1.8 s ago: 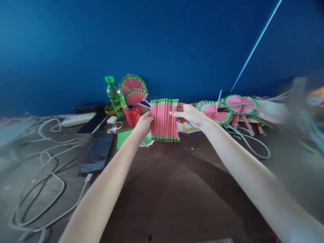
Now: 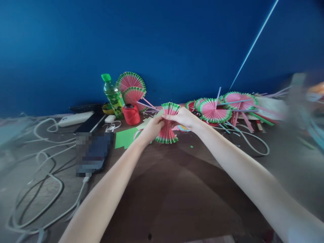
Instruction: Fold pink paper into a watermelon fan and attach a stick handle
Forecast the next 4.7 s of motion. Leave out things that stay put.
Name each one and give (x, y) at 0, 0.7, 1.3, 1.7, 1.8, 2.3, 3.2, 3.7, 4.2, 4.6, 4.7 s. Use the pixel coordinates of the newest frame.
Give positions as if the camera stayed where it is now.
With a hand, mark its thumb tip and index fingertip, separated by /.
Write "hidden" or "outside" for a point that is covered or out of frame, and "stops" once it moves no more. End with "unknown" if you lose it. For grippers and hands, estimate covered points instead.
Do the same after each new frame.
pleated pink paper with green edges: (168, 124) (161, 122) (165, 122) (152, 117) (152, 118) (154, 121) (154, 124) (154, 124) (157, 124) stops
thin red thread: hidden hidden hidden (163, 140) (164, 140) (165, 138) (160, 132) (163, 129) hidden hidden hidden
left hand: (167, 123)/(170, 121) (167, 125)/(168, 109) (169, 125)/(171, 124) (159, 121)/(157, 121) (158, 122)/(157, 122) (157, 121)/(160, 124) (159, 124)/(160, 126) (158, 123)/(158, 125) (162, 124)/(165, 125) (162, 126)/(163, 128) (162, 127)/(163, 130)
right hand: (160, 118)/(166, 120) (163, 120)/(161, 112) (164, 114)/(167, 105) (165, 131)/(165, 130) (165, 137)/(167, 134) (169, 134)/(169, 133) (162, 132)/(164, 131) (163, 129)/(167, 128) (163, 125)/(163, 124) (171, 125)/(169, 126) (176, 125)/(174, 126)

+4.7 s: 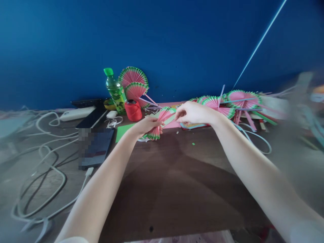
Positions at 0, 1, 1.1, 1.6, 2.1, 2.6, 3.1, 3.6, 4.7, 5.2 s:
pleated pink paper with green edges: (159, 122) (175, 128) (173, 125) (160, 119) (168, 129) (171, 125) (160, 118) (170, 128) (161, 115) (159, 111)
left hand: (165, 123)/(166, 126) (177, 132)/(182, 138) (176, 127)/(183, 131) (164, 120)/(164, 118) (166, 132)/(166, 135) (173, 129)/(174, 132) (163, 120)/(162, 118) (167, 133)/(168, 134) (166, 122)/(162, 123) (161, 115)/(163, 110)
right hand: (178, 122)/(176, 123) (177, 116)/(175, 115) (177, 116)/(176, 116) (174, 129)/(172, 129) (179, 124)/(175, 128) (175, 121)/(173, 121) (172, 125)/(169, 129) (171, 121)/(169, 126) unknown

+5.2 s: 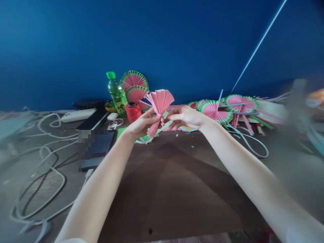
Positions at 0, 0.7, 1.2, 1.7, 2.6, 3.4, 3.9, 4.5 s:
pleated pink paper with green edges: (159, 114) (162, 119) (163, 121) (164, 120) (169, 126) (168, 129) stops
left hand: (161, 118)/(163, 113) (162, 121)/(159, 116) (164, 123)/(158, 121) (167, 123)/(163, 120) (174, 130)/(170, 127) (169, 126)/(168, 126) (166, 122)/(164, 124) (169, 126)/(168, 127)
right hand: (166, 120)/(165, 119) (170, 118)/(170, 117) (173, 120)/(172, 119) (168, 121)/(170, 120) (170, 123)/(173, 124) (174, 127)/(176, 127) (175, 129)/(173, 129) (173, 123)/(173, 126)

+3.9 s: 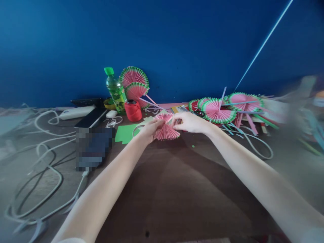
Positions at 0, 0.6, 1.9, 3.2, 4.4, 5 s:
pleated pink paper with green edges: (166, 126) (167, 129) (170, 133) (168, 130) (167, 134) (167, 134)
left hand: (166, 121)/(164, 122) (169, 125)/(168, 126) (173, 127)/(173, 128) (171, 127)/(168, 129) (168, 128)/(168, 128) (166, 129)/(168, 128)
right hand: (175, 128)/(173, 128) (173, 121)/(173, 124) (170, 123)/(170, 125) (173, 128)/(171, 127) (172, 129)/(165, 126) (168, 131)/(168, 131)

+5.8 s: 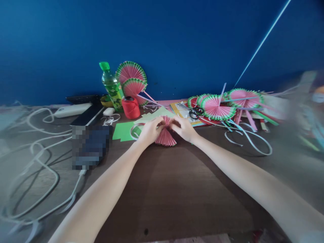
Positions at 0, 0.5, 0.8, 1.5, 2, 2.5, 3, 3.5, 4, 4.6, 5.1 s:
left hand: (164, 126)/(165, 127) (159, 124)/(159, 126) (157, 125)/(157, 127) (158, 124)/(156, 125) (159, 125)/(159, 125) (165, 128)/(165, 127) (166, 129)/(166, 129) (166, 128)/(164, 128) (165, 129)/(164, 128) (165, 127)/(163, 127) (165, 129)/(162, 126)
right hand: (170, 126)/(170, 127) (170, 128)/(170, 131) (172, 131)/(172, 133) (172, 131)/(173, 133) (172, 129)/(173, 131) (168, 123)/(169, 126) (167, 122)/(168, 126) (174, 125)/(167, 123) (166, 129)/(167, 130) stops

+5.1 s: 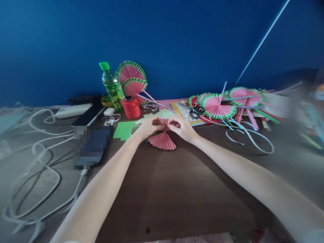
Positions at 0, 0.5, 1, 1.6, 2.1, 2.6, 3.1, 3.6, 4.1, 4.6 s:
left hand: (166, 128)/(162, 125) (166, 128)/(163, 125) (163, 127)/(163, 126) (165, 125)/(163, 124) (166, 125)/(162, 124) (160, 126)/(160, 123) (160, 127)/(162, 126) (165, 123)/(167, 128) (164, 125)/(164, 130) (163, 125)/(164, 129)
right hand: (168, 126)/(168, 128) (166, 129)/(166, 130) (167, 129)/(167, 130) (166, 127)/(166, 128) (168, 127)/(169, 129) (169, 131)/(171, 134) (172, 132)/(174, 133) (171, 129)/(172, 131) (169, 125)/(168, 128) (167, 128)/(167, 131)

